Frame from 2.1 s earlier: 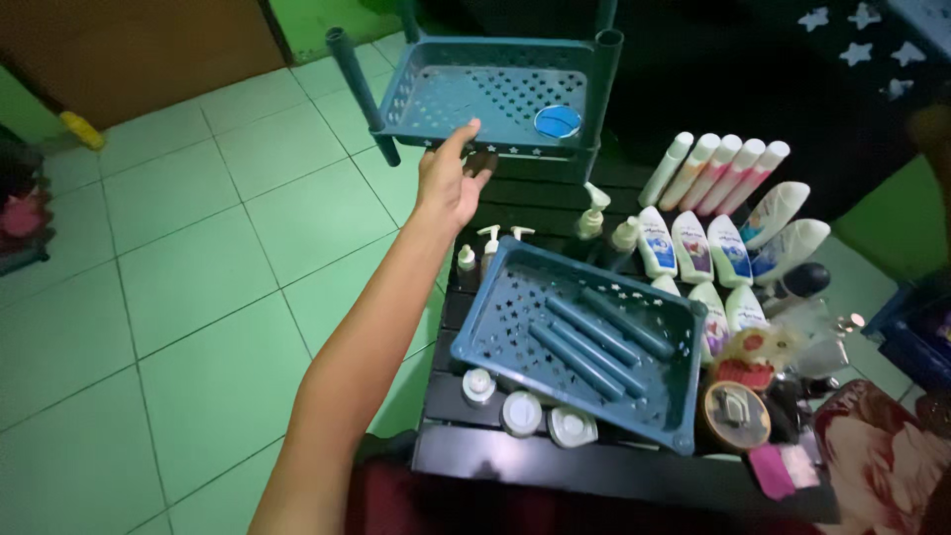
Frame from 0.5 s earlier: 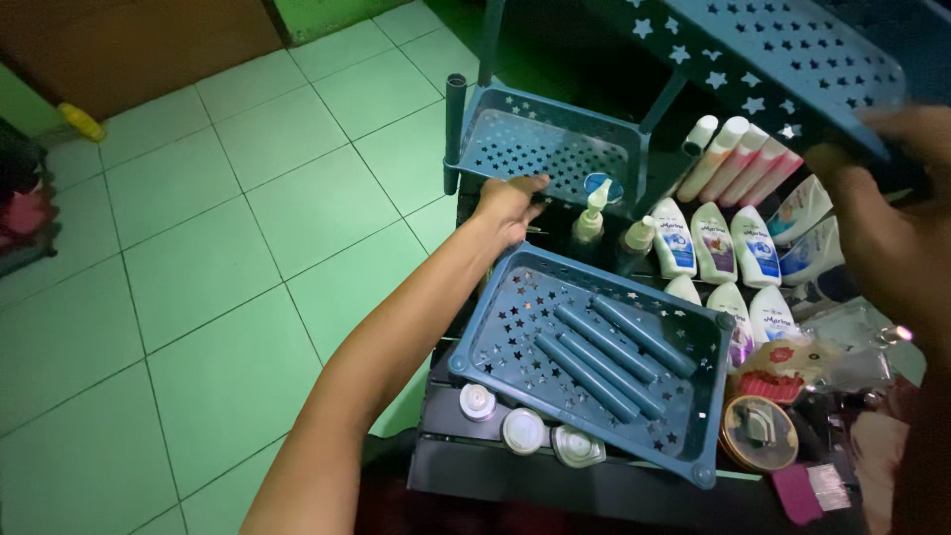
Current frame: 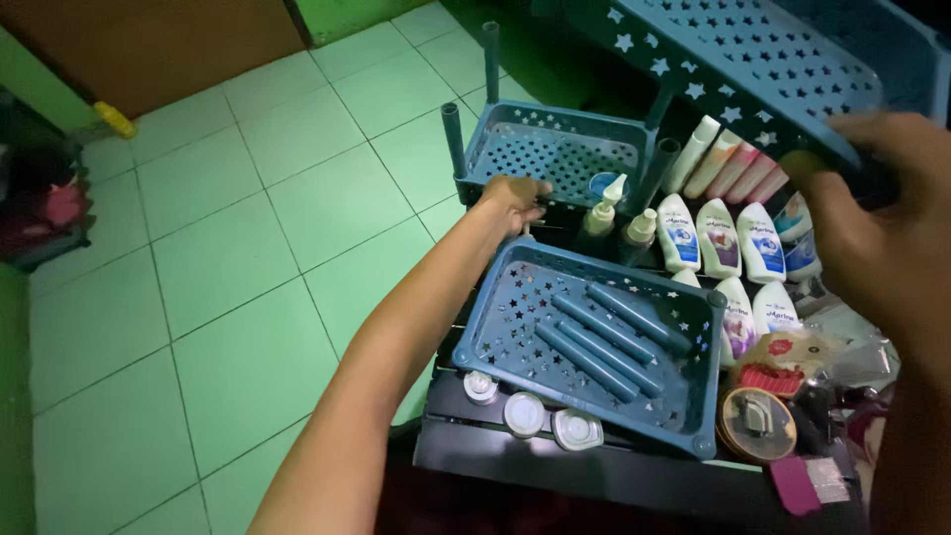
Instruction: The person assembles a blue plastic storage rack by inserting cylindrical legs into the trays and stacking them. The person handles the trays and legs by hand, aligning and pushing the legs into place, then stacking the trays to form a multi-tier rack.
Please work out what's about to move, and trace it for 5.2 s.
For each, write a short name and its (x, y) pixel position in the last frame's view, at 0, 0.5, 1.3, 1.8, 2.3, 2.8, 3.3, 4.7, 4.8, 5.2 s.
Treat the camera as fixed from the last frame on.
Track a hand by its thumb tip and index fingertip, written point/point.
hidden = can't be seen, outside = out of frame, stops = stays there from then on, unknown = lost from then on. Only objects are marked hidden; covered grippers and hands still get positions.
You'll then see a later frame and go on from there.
blue tray with legs and round sticker: (559, 156) (557, 164) (554, 155) (559, 138) (569, 170) (576, 174) (636, 251) stops
blue tray with star holes: (765, 62) (752, 80) (787, 102) (785, 120) (805, 126) (778, 133) (693, 182) (424, 145) (432, 147) (449, 164)
left hand: (549, 186)/(539, 188) (532, 176)/(519, 181) (544, 203)/(563, 191) (560, 187)/(576, 180) (574, 205)/(584, 206) (541, 222)/(556, 211) (487, 150)/(515, 155) (318, 258)/(307, 202) (322, 259)/(309, 200) (337, 266)/(327, 207)
right hand: (801, 170)/(813, 154) (802, 188)/(821, 160) (836, 212)/(855, 202) (828, 232)/(847, 219) (849, 235)/(861, 225) (834, 244)/(842, 232) (759, 307)/(761, 275) (608, 219)/(616, 177) (618, 222)/(620, 181) (623, 228)/(617, 199)

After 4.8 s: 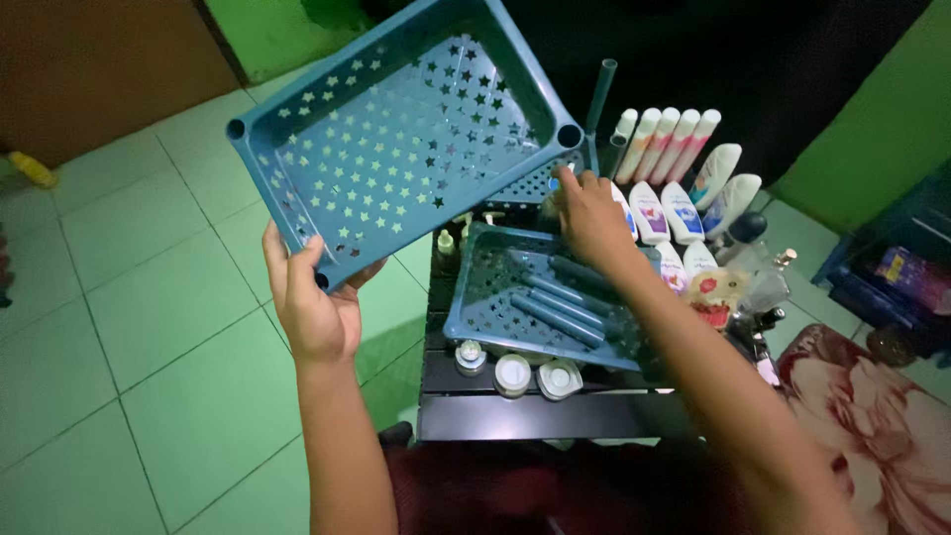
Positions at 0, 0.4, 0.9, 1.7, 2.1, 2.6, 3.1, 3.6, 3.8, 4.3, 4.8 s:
blue tray with star holes: (401, 141) (417, 155) (416, 155) (436, 157) (440, 151) (440, 155) (440, 159) (435, 159) (432, 159) (437, 166) (465, 171)
pair of teal pump bottles: (559, 217) (559, 217) (570, 204) (737, 219) (697, 207) (678, 197) (667, 204) (669, 217) (661, 219) (654, 224) (654, 224)
left hand: (310, 243)/(291, 195) (325, 248)/(308, 200) (326, 249)/(307, 201) (347, 243)/(332, 195) (349, 242)/(332, 192) (352, 246)/(332, 195) (348, 246)/(332, 194) (345, 249)/(322, 193) (344, 248)/(323, 192) (344, 248)/(325, 195) (362, 251)/(346, 207)
right hand: (561, 207)/(558, 172) (565, 211)/(557, 186) (581, 198)/(576, 175) (785, 193)/(794, 182) (740, 169)/(747, 158) (725, 173)/(737, 167) (716, 193)/(733, 187) (704, 233)/(728, 217) (704, 236)/(722, 225) (706, 239)/(714, 233) (673, 216)/(639, 208)

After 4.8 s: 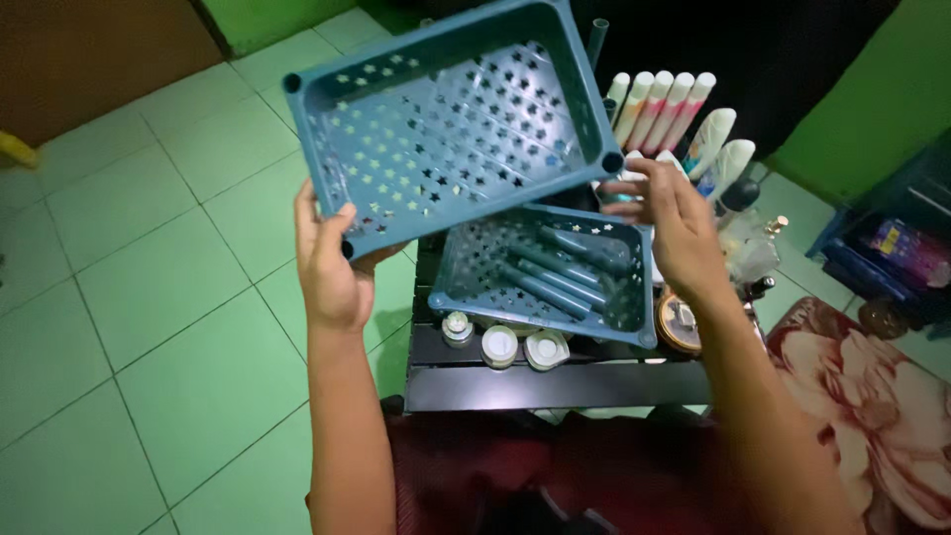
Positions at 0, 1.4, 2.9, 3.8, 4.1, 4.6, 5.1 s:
blue tray with star holes: (449, 128) (553, 126) (520, 9) (505, 38) (499, 43) (494, 46) (507, 36)
left hand: (345, 211)/(328, 167) (401, 166)/(434, 134) (362, 86)/(374, 61) (404, 109)/(404, 95) (395, 88)/(408, 103) (393, 92)/(394, 101) (481, 66)/(468, 37)
right hand: (659, 172)/(626, 166) (620, 217)/(619, 193) (585, 55)/(602, 41) (567, 88)/(577, 72) (559, 90)/(571, 74) (576, 106)/(593, 40) (594, 133)/(610, 114)

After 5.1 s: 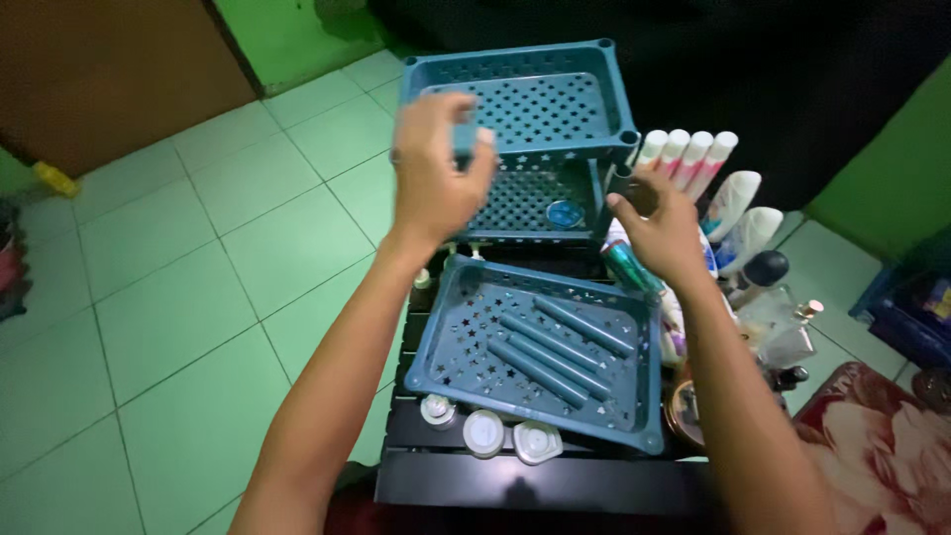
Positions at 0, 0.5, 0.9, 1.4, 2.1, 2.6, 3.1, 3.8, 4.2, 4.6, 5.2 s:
blue tray with legs and round sticker: (523, 201) (523, 201) (523, 201) (523, 201) (523, 201) (523, 201) (523, 201) (502, 200) (492, 194) (476, 155) (453, 163)
blue tray with star holes: (514, 107) (518, 111) (518, 112) (516, 114) (522, 121) (515, 121) (504, 110) (498, 116) (488, 110) (472, 46) (470, 31)
left hand: (483, 142)/(470, 114) (610, 159)/(613, 143) (607, 169)/(613, 153) (604, 172)/(610, 139) (399, 156)/(421, 163) (395, 149)/(421, 161) (355, 171)/(362, 171) (421, 203)/(405, 203) (409, 202)/(407, 203) (396, 152)/(361, 139) (484, 179)/(416, 158)
right hand: (611, 201)/(629, 180) (610, 201)/(625, 180) (608, 199)/(622, 179) (606, 200)/(619, 180) (613, 202)/(625, 185) (607, 203)/(622, 182) (586, 203)/(602, 177) (564, 212)/(578, 187) (563, 211)/(574, 186) (566, 176)/(576, 145) (559, 207)/(571, 172)

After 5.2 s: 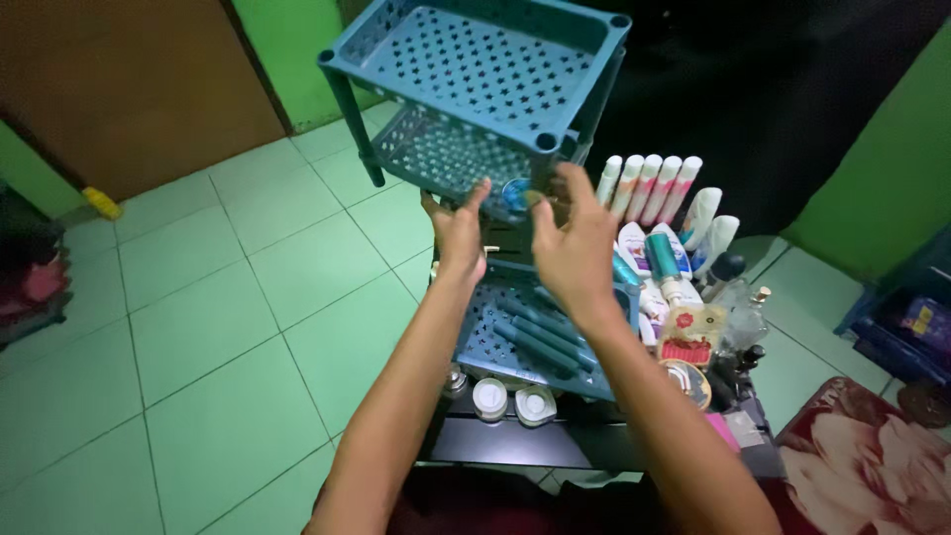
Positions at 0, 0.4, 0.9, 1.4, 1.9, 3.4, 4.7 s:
blue tray with legs and round sticker: (458, 160) (499, 190) (518, 212) (522, 217) (533, 224) (548, 209) (493, 211)
blue tray with star holes: (475, 67) (510, 73) (509, 90) (530, 100) (543, 107) (553, 86) (494, 95)
left hand: (485, 184)/(430, 168) (463, 191)/(454, 159) (455, 207)/(454, 204) (462, 209)/(470, 205) (476, 211)/(480, 211) (496, 181)/(490, 166) (440, 199)/(453, 196)
right hand: (537, 195)/(547, 168) (580, 183)/(598, 173) (593, 187)/(659, 96) (591, 200)/(632, 107) (605, 168)/(642, 128) (481, 157)/(511, 111) (643, 150)/(681, 110)

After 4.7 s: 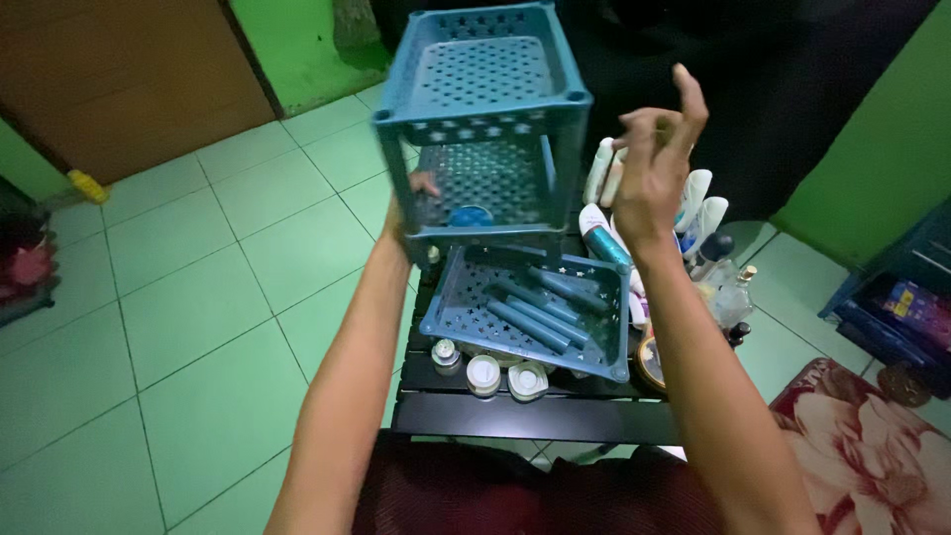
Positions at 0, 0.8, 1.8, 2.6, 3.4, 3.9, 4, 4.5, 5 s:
blue tray with legs and round sticker: (481, 186) (485, 149) (505, 147) (472, 133) (461, 149) (465, 154) (464, 149) (511, 182) (516, 193)
blue tray with star holes: (481, 71) (500, 16) (488, 46) (527, 12) (518, 29) (526, 37) (525, 35) (530, 55) (530, 59)
left hand: (429, 177)/(441, 175) (375, 184)/(396, 179) (452, 149)/(469, 152) (505, 138)/(497, 133) (503, 149)/(484, 142) (503, 155)/(486, 144) (499, 154)/(489, 147) (458, 168)/(490, 162) (442, 157)/(504, 158)
right hand: (626, 120)/(663, 81) (560, 146)/(545, 154) (581, 203)/(610, 195) (556, 74)/(602, 12) (557, 75)/(603, 24) (556, 69)/(609, 15) (547, 72)/(600, 14) (605, 139)/(696, 62) (591, 118)/(644, 42)

